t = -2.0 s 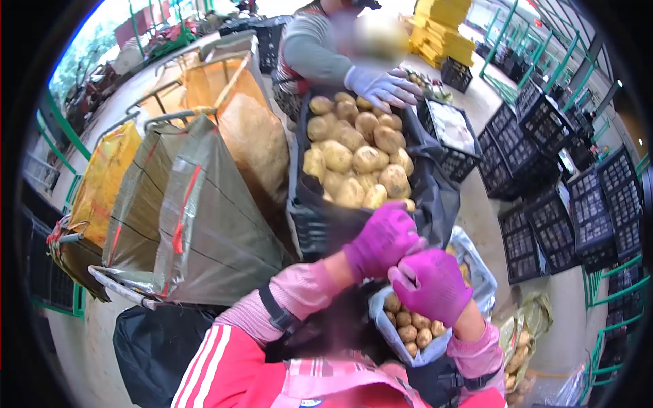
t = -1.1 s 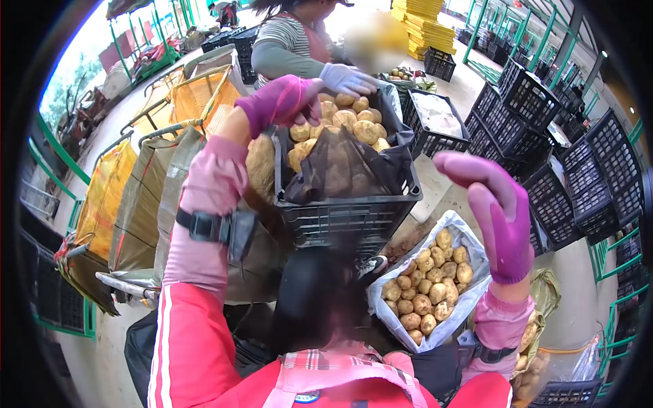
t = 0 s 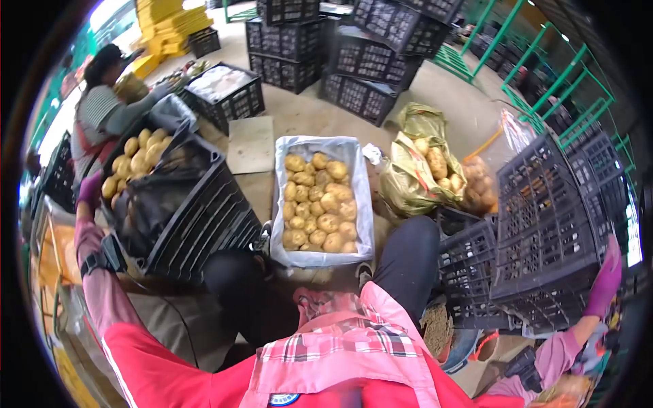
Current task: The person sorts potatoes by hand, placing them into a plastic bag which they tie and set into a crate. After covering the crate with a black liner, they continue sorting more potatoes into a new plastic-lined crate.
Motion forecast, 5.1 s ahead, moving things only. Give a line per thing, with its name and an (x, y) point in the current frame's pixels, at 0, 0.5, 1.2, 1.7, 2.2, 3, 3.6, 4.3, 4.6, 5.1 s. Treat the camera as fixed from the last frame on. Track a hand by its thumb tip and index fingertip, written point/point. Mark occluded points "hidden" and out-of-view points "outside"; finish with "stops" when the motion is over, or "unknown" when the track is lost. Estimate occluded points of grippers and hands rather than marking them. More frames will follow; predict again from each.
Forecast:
empty black plastic crate: (546, 224) (566, 195) (320, 124) (293, 194) (281, 209) (305, 148) stops
black fabric liner bag: outside outside outside outside outside (272, 289) (392, 151) (280, 149) (290, 128) (315, 166)
left hand: (93, 173)/(94, 170) (416, 274)/(419, 234) (301, 200)/(293, 196) (219, 353)/(201, 347) outside (220, 396)/(172, 397) (352, 258)/(347, 257) (225, 109)/(224, 110) (218, 117)/(216, 122) (268, 133)/(261, 146)

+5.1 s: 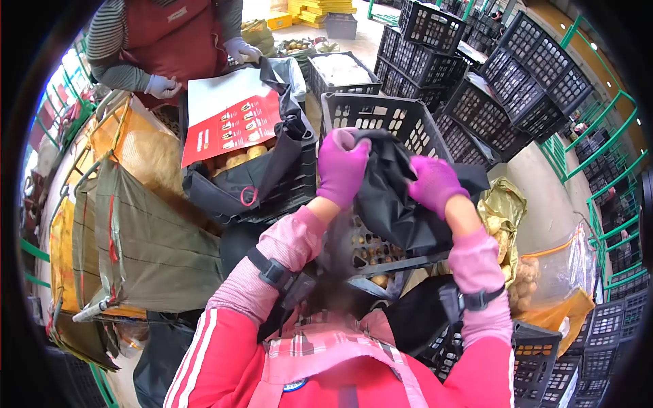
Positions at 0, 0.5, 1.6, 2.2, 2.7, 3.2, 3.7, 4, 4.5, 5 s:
black fabric liner bag: (393, 194) (407, 219) (396, 199) (383, 217) (394, 220) (407, 218) (397, 231) (426, 232) (413, 227) (421, 179)
left hand: (366, 141)/(353, 149) (390, 202)/(381, 187) (388, 164)/(378, 160) (383, 197)/(384, 202) (396, 194)/(393, 206) (306, 206)/(300, 213) (371, 180)/(364, 154) (411, 210)/(400, 188) (414, 149)/(414, 143) (346, 114)/(345, 111)
right hand: (410, 177)/(415, 161) (408, 194)/(404, 198) (419, 179)/(424, 170) (389, 203)/(395, 193) (411, 191)/(409, 181) (517, 228)/(516, 218) (442, 206)/(442, 198) (472, 183)/(468, 176) (441, 168)/(444, 148) (489, 145)/(480, 134)

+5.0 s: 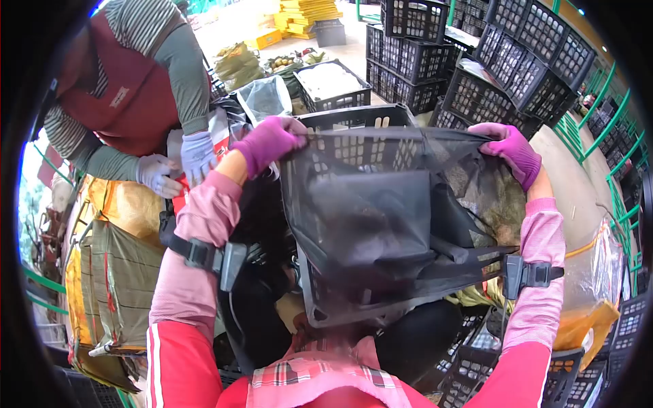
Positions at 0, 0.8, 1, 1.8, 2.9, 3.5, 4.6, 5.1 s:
empty black plastic crate: (372, 209) (372, 209) (372, 209) (372, 209) (372, 209) (372, 209) (373, 217) (355, 204)
black fabric liner bag: (388, 214) (355, 163) (364, 162) (390, 204) (375, 252) (372, 229) (367, 225) (346, 211)
left hand: (301, 143)/(301, 139) (272, 155)/(270, 143) (278, 168)/(275, 150) (308, 232)/(325, 212) (304, 348)/(304, 334) (303, 297)/(287, 253) (308, 299)/(299, 248) (298, 300)/(288, 250)
right hand: (483, 149)/(470, 136) (415, 131)/(407, 128) (445, 158)/(440, 153) (485, 227)/(478, 213) (475, 306)/(472, 298) (370, 235)/(365, 208) (381, 297)/(378, 288) (364, 280)/(374, 272)

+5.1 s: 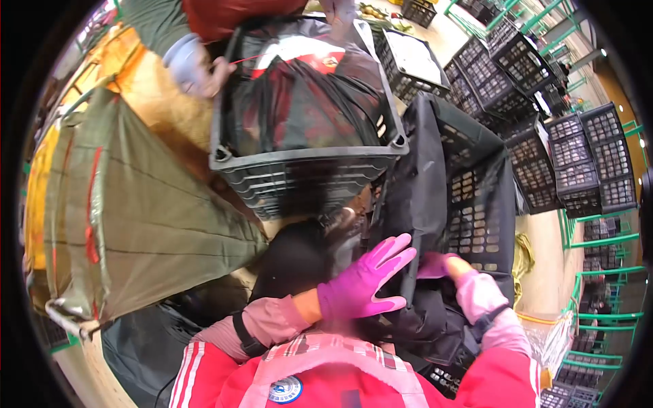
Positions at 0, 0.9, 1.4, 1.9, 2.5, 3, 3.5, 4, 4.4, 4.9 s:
empty black plastic crate: (449, 214) hidden hidden (427, 206) (440, 229) (437, 224) (437, 223) (430, 217) (428, 215) (429, 222)
black fabric liner bag: (444, 219) hidden hidden (420, 217) (449, 246) (441, 244) (436, 240) (430, 233) (428, 230) (429, 237)
black-lined crate full of potatoes: (304, 117) (304, 117) (304, 117) (304, 117) (318, 120) (312, 131) (312, 141) (314, 130) (314, 133) (318, 135)
black liner bag with red drawstring: (301, 102) (301, 102) (301, 102) (301, 102) (311, 90) (314, 87) (310, 91) stops

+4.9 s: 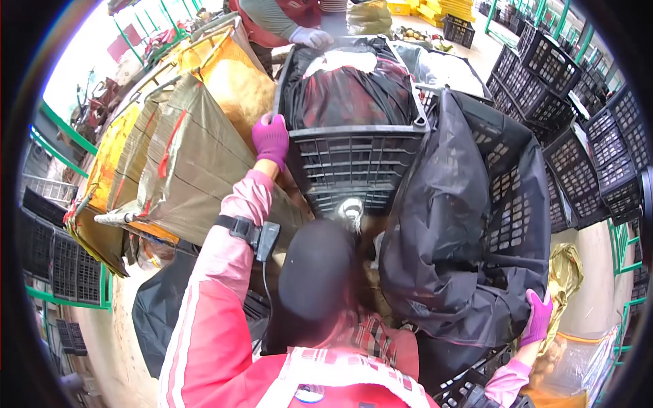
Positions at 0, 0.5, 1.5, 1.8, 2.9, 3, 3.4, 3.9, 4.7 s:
empty black plastic crate: (469, 219) (476, 221) (410, 143) (377, 147) (376, 150) (374, 152) (354, 141) (346, 159) (355, 161)
black fabric liner bag: (464, 224) (473, 226) (404, 148) (372, 152) (373, 155) (370, 155) (354, 146) (346, 165) (357, 168)
black-lined crate full of potatoes: (352, 117) (308, 60) (308, 60) (308, 60) (308, 60) (308, 60) (308, 60) (308, 60) hidden
black liner bag with red drawstring: (347, 92) (307, 39) (307, 39) (307, 39) (307, 39) (307, 39) (307, 39) hidden hidden
left hand: (278, 115)/(274, 113) (322, 102)/(301, 92) (333, 166)/(339, 134) (315, 186)/(310, 152) (319, 186)/(315, 162) (317, 191)/(310, 164) (307, 170)/(300, 149) (307, 184)/(302, 172) (356, 191)/(360, 180)
right hand: (532, 290)/(539, 278) (529, 298)/(531, 289) (504, 190)/(506, 183) (466, 179)/(467, 176) (459, 170)/(465, 163) (456, 166)/(465, 159) (429, 139)/(431, 135) (393, 180)/(394, 182) (436, 231)/(445, 225)

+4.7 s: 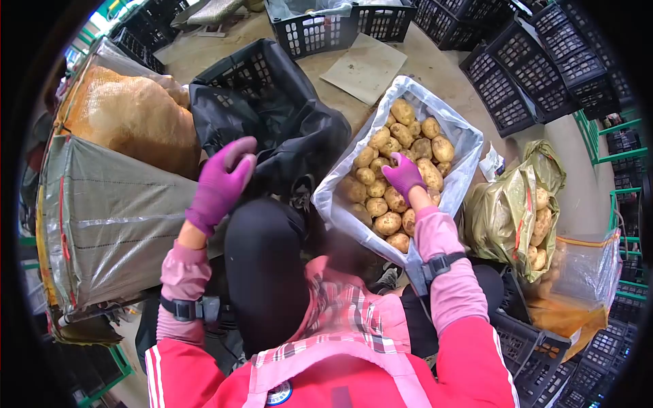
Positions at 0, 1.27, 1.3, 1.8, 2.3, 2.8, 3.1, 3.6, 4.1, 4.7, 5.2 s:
small yellow potato: hidden (317, 184) (317, 186) hidden (204, 133) (251, 111) stops
round tan potato: hidden hidden hidden hidden hidden hidden (376, 207) (363, 213) (372, 216) (53, 239) hidden
brownish potato: hidden hidden hidden hidden hidden hidden hidden (408, 204) (408, 204) (382, 189) (368, 184)
left hand: (254, 162)/(256, 144) (306, 201)/(338, 181) (307, 204)/(338, 182) unknown
right hand: (383, 164)/(393, 153) (367, 209)/(359, 180) (366, 215)/(357, 185) (385, 196)/(376, 175) (429, 178)/(425, 164) (373, 210)/(375, 202) (373, 206)/(380, 198) (382, 209)/(366, 201) (376, 236)/(379, 193) (379, 189)/(385, 171) (372, 186)/(369, 172)

